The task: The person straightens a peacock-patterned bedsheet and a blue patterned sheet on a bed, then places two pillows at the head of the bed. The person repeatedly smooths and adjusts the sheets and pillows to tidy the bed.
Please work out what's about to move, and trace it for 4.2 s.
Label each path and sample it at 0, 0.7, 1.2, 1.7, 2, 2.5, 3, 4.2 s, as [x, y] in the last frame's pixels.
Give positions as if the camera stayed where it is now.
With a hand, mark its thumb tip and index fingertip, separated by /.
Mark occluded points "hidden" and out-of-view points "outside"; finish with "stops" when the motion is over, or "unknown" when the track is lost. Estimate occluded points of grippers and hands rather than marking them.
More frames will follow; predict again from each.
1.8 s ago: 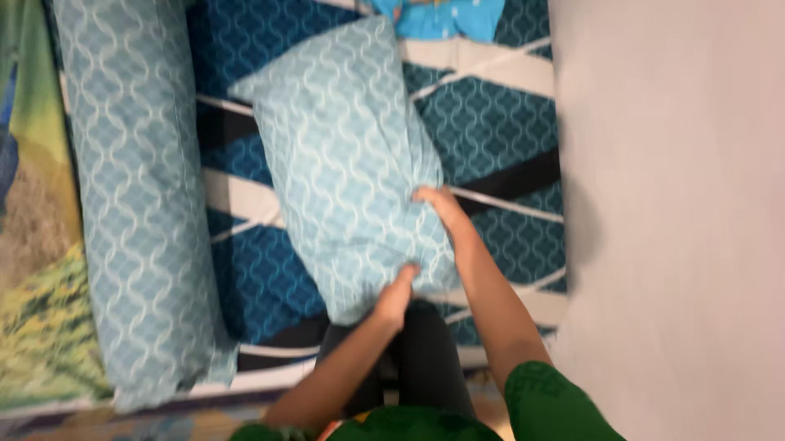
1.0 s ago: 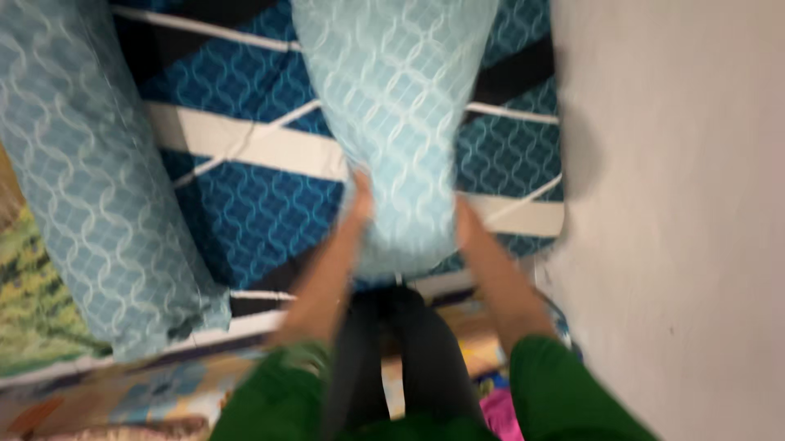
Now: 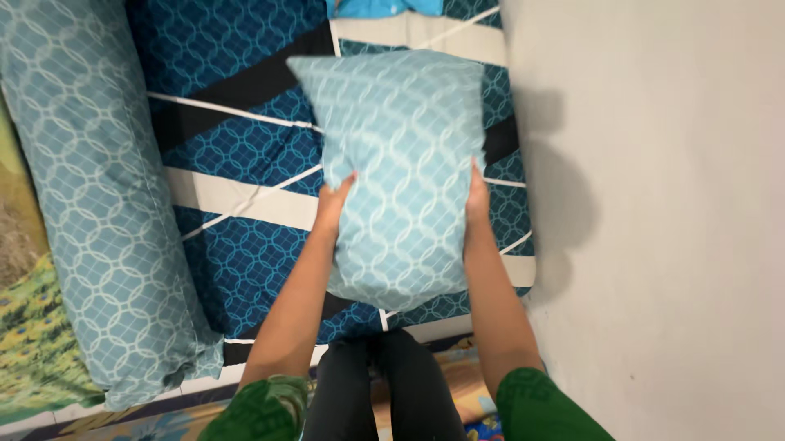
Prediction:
light blue patterned pillow: [399, 178] [419, 90] [396, 102] [381, 149] stops
light blue patterned bolster: [92, 178] [92, 178] [92, 178] [143, 166] [213, 190] [147, 90] [163, 60] [163, 60]
left hand: [359, 179]/[352, 172] [281, 216]/[247, 201] [198, 231]/[171, 202] [148, 254]/[105, 236] [125, 286]/[119, 259] outside [10, 194]/outside outside
right hand: [469, 161]/[452, 159] [455, 181]/[466, 181] [413, 193]/[412, 182] [278, 280]/[281, 272] [233, 223]/[216, 225] [147, 165]/[121, 139] [230, 176]/[238, 172] [68, 328]/[83, 284]

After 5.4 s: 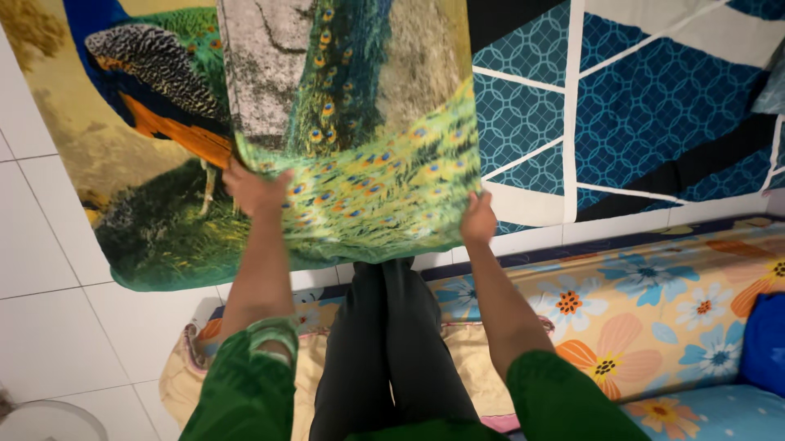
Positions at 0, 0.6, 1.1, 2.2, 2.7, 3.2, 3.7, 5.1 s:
peacock-patterned sheet: [282, 123] [256, 104] outside outside outside outside outside outside
left hand: [293, 173]/[246, 163] [271, 256]/[254, 250] [216, 159]/[134, 82] unknown
right hand: [471, 192]/[480, 193] [487, 215]/[505, 197] [384, 160]/[401, 113] outside unknown

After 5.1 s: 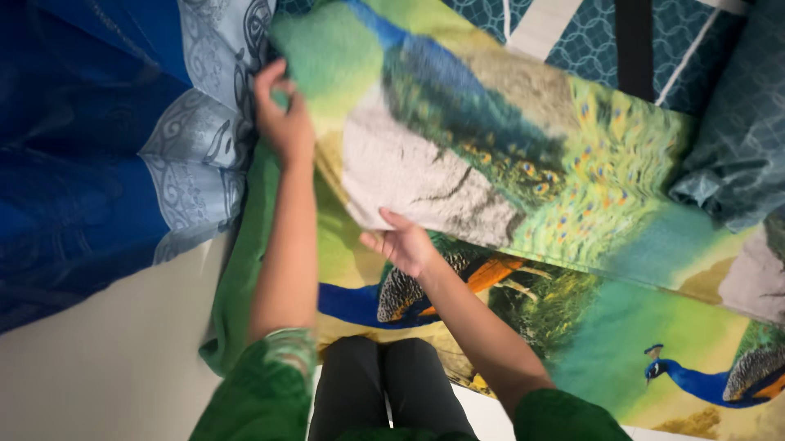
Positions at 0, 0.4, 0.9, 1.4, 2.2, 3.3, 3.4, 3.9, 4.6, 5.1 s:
peacock-patterned sheet: [515, 220] [517, 231] [528, 228] [532, 237] [508, 239] [508, 239] [508, 239] [508, 239] [507, 255] [499, 228]
left hand: [302, 97]/[281, 71] [288, 160]/[261, 140] [336, 182]/[304, 131] [343, 181]/[307, 135] [360, 173]/[340, 127] [503, 324]/[504, 305] [525, 336]/[525, 315] [654, 341]/[671, 310] [631, 306]/[630, 298] [664, 290]/[676, 264]
right hand: [384, 208]/[367, 208] [376, 115]/[368, 128] outside outside [459, 159]/[468, 137] [602, 312]/[594, 307] [616, 320]/[609, 314] [664, 326]/[684, 312] [718, 323]/[714, 321] [714, 321]/[732, 308]

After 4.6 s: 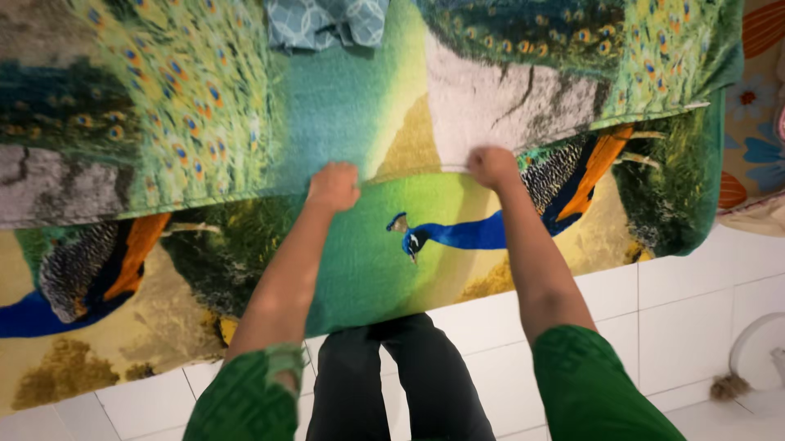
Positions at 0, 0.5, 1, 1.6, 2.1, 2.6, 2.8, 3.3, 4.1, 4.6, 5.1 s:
light blue patterned bolster: [326, 22] [326, 22] [326, 22] [326, 22] [326, 22] [326, 22] [326, 22] [326, 22] [326, 22] outside outside
peacock-patterned sheet: [307, 184] [344, 156] [344, 156] [344, 156] [504, 105] [347, 164] stops
left hand: [353, 185]/[348, 177] [395, 148]/[380, 114] [516, 151]/[516, 108] [601, 92]/[599, 57] [617, 88]/[612, 42] [647, 36]/outside [651, 29]/outside [630, 39]/outside outside outside outside
right hand: [475, 157]/[475, 157] [491, 156]/[500, 132] [491, 176]/[495, 148] [617, 68]/[626, 40] [709, 46]/[734, 46] outside outside outside outside [501, 10]/outside outside

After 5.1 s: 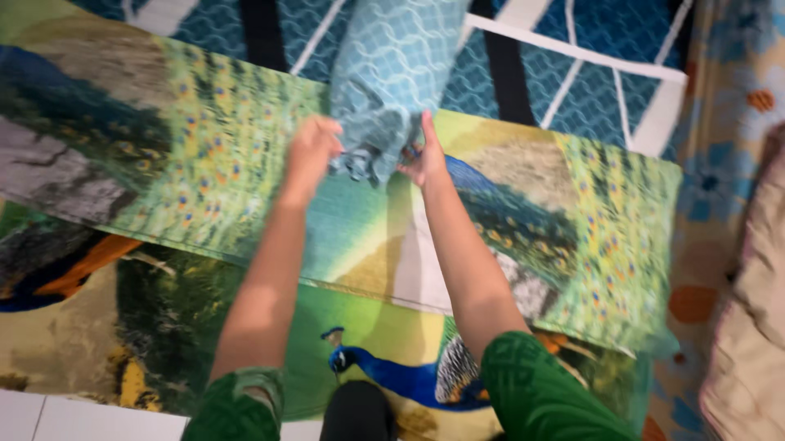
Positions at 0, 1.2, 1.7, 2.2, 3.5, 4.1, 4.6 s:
light blue patterned bolster: [395, 67] [371, 69] stops
left hand: [329, 133]/[334, 133] [414, 183]/[420, 151] [478, 397]/[478, 345] outside outside outside outside
right hand: [429, 118]/[424, 125] [423, 226]/[437, 201] [555, 381]/[587, 369] outside outside outside outside

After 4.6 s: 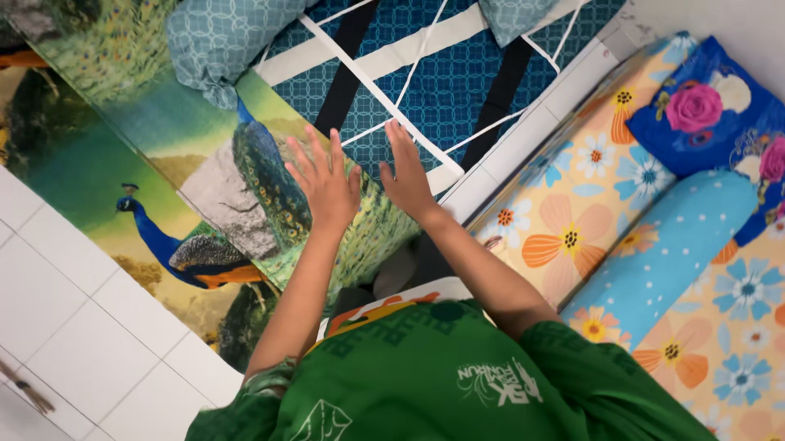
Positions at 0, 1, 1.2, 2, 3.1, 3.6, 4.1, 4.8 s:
dark blue geometric bedsheet: [405, 67] [405, 67] [405, 67] [393, 115] [391, 118] [389, 128] [397, 125] [394, 117]
left hand: [358, 170]/[333, 134] [392, 93]/[372, 84] [411, 82]/[392, 74] [523, 122]/[521, 124] [549, 82]/[549, 80] [507, 137]/[509, 132] [506, 129]/[502, 112] [493, 108]/[479, 91]
right hand: [383, 166]/[388, 126] [417, 89]/[415, 69] [439, 96]/[435, 79] [519, 47]/[533, 31] [558, 95]/[557, 103] [480, 65]/[486, 48] [498, 72]/[517, 52] [483, 58]/[489, 43]

